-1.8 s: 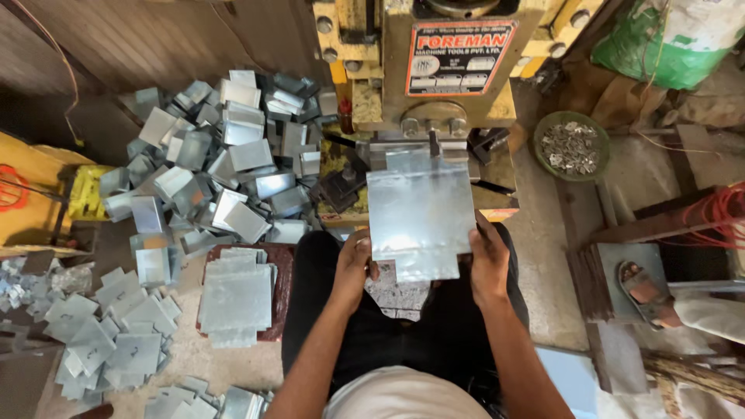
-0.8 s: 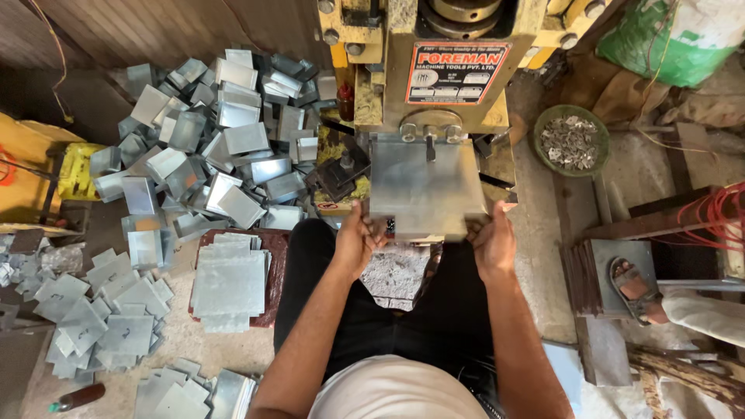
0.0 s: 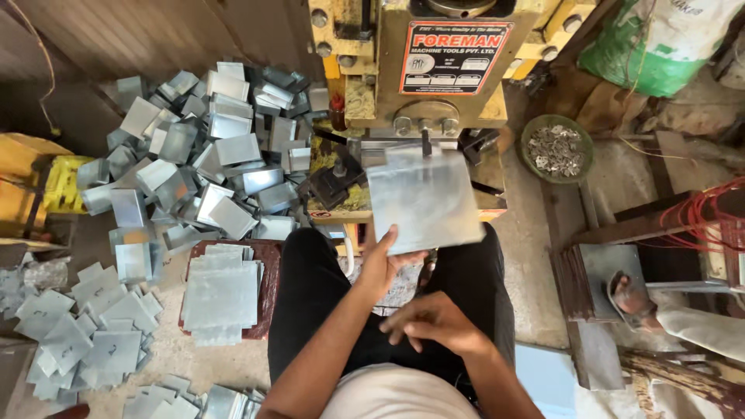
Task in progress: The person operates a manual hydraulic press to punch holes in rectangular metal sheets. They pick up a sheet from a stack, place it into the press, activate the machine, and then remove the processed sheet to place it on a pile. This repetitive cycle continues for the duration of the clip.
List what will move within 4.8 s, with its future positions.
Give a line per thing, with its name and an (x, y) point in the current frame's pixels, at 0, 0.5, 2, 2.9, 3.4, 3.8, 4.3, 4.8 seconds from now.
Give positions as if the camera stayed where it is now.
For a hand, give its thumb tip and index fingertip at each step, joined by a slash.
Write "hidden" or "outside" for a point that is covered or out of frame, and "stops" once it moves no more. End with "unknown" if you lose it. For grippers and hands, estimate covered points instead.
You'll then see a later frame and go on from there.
notched galvanized metal sheet: (424, 203) (423, 188) (427, 176) (417, 184) (425, 166) (431, 190) (423, 192) (418, 167)
left hand: (392, 228)/(391, 211) (383, 215)/(389, 212) (361, 202)/(381, 189) (382, 229)/(391, 227) (408, 208)/(409, 208) (422, 215)/(433, 232) (350, 200)/(386, 195) (380, 201)/(370, 173)
right hand: (412, 318)/(395, 309) (468, 222)/(480, 200) (476, 184)/(474, 185) (428, 219)/(419, 220) (444, 219)/(427, 222) (500, 212)/(469, 205) (463, 204)/(467, 187) (438, 200)/(461, 168)

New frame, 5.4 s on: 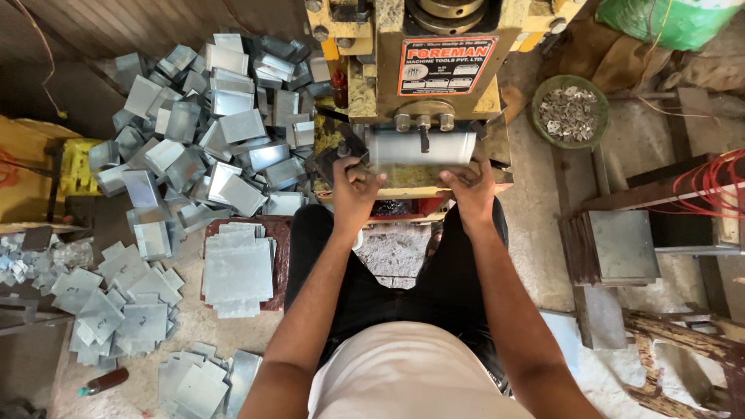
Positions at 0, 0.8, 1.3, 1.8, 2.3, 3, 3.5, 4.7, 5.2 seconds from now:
notched galvanized metal sheet: (421, 148) (419, 205) (304, 192) hidden hidden hidden hidden hidden hidden
notched galvanized metal sheet: (239, 271) (239, 271) (239, 271) (239, 271) (235, 266) (204, 210) (364, 197) (420, 167) (422, 149)
left hand: (382, 176)/(356, 158) (370, 214)/(378, 225) (295, 223)/(301, 233) (238, 278)/(221, 302) (234, 297)/(227, 325) (179, 245)/(168, 243) (322, 245)/(321, 227) (368, 195)/(380, 200) (348, 177)/(380, 186)
right hand: (443, 175)/(471, 147) (467, 190)/(458, 186) (366, 256)/(357, 231) (369, 256)/(361, 244) (361, 261)/(353, 251) (361, 257)/(357, 247) (397, 255)/(386, 238) (485, 177)/(474, 166) (484, 140)/(466, 148)

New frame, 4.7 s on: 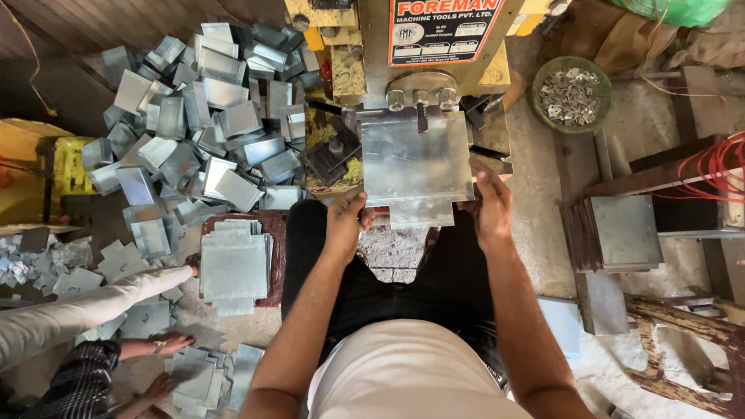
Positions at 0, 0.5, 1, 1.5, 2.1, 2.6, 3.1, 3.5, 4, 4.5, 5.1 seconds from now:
notched galvanized metal sheet: (416, 163) (418, 145) (422, 179) (425, 175) (414, 159) (416, 151) (449, 157) (408, 156) (413, 150) (418, 146) (410, 216)
left hand: (363, 193)/(375, 198) (342, 175)/(375, 184) (403, 210)/(397, 191) (386, 200)/(389, 193) (367, 186)/(378, 183) (344, 180)/(378, 201) (366, 193)/(393, 179) (373, 196)/(374, 180) (389, 215)/(396, 209) (410, 158)/(418, 181) (334, 174)/(375, 174)
right hand: (481, 173)/(469, 162) (480, 135)/(462, 143) (436, 276)/(406, 264) (469, 202)/(472, 179) (470, 181)/(470, 159) (503, 169)/(463, 174) (504, 166)/(491, 159) (424, 197)/(420, 201) (431, 189)/(428, 193) (451, 192)/(436, 195) (461, 194)/(459, 165)

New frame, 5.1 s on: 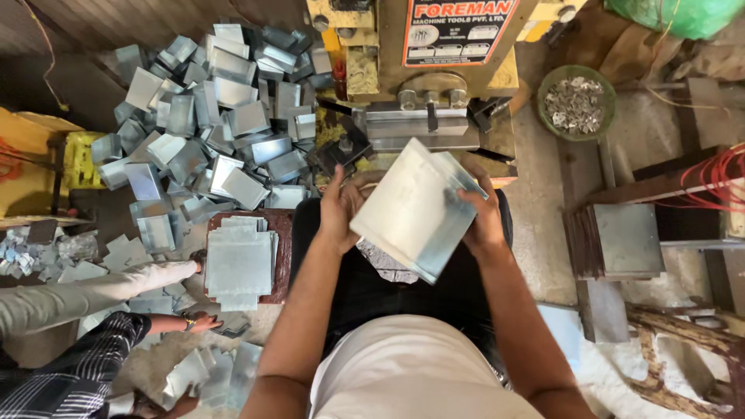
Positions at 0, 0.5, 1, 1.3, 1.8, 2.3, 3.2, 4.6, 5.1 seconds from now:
notched galvanized metal sheet: (417, 209) (418, 153) (418, 136) (420, 138) (431, 137) (405, 191) hidden hidden hidden
notched galvanized metal sheet: (239, 264) (239, 264) (239, 264) (239, 264) (239, 264) (239, 264) (211, 259) (358, 187) (422, 165)
left hand: (342, 169)/(382, 171) (394, 201)/(366, 168) (386, 172)/(380, 157) (386, 173)/(368, 145) (386, 175)/(374, 136) (362, 212)/(362, 218) (216, 285)/(206, 297) (338, 246)/(339, 238) (371, 193)/(383, 199)
right hand: (466, 191)/(464, 163) (441, 189)/(464, 152) (444, 171)/(464, 141) (445, 171)/(466, 143) (455, 167)/(476, 132) (443, 198)/(464, 169) (365, 249)/(358, 237) (398, 244)/(395, 215) (471, 195)/(471, 173)

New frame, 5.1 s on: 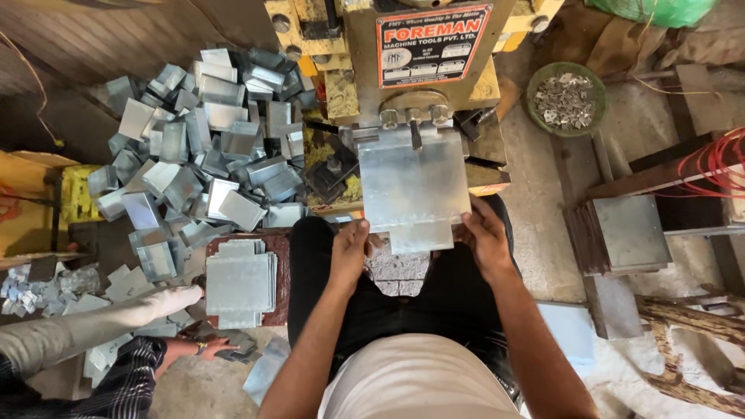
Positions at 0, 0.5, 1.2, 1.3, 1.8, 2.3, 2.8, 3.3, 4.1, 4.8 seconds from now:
notched galvanized metal sheet: (414, 189) (411, 181) (412, 171) (429, 166) (408, 182) (405, 174) (407, 175) (407, 169) stops
left hand: (365, 220)/(379, 224) (358, 210)/(373, 214) (348, 205)/(375, 197) (358, 215)/(376, 189) (386, 223)/(375, 192) (363, 212)/(371, 214) (351, 204)/(371, 215) (346, 205)/(388, 213) (379, 213)/(379, 200) (374, 206)/(380, 197)
right hand: (465, 214)/(464, 192) (477, 196)/(465, 181) (470, 161)/(465, 169) (488, 166)/(477, 165) (485, 220)/(483, 204) (463, 206)/(465, 181) (485, 192)/(463, 178) (466, 159)/(446, 167) (423, 216)/(418, 211) (424, 205)/(421, 209)

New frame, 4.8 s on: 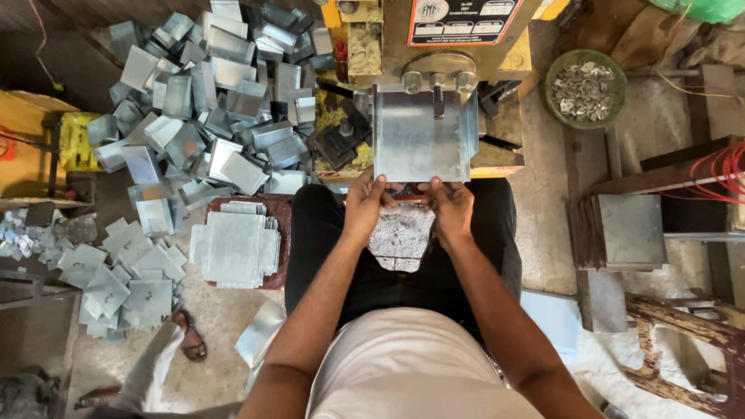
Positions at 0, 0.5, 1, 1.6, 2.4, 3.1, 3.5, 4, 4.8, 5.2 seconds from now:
notched galvanized metal sheet: (423, 136) (426, 136) (416, 136) (442, 130) (430, 124) (430, 132) (399, 191) hidden hidden hidden
left hand: (383, 175)/(390, 167) (422, 213)/(429, 210) (410, 164)/(419, 185) (402, 187)/(387, 153) (385, 165)/(377, 149) (379, 181)/(374, 169) (364, 205)/(361, 198) (264, 195)/(246, 184) (270, 241)/(268, 224) (278, 247)/(269, 237)
right hand: (435, 178)/(431, 182) (437, 177)/(437, 180) (483, 170)/(449, 177) (462, 173)/(503, 160) (451, 162)/(481, 134) (474, 158)/(487, 134) (429, 194)/(443, 170) (373, 232)/(364, 216) (377, 233)/(370, 223) (372, 233)/(366, 222)

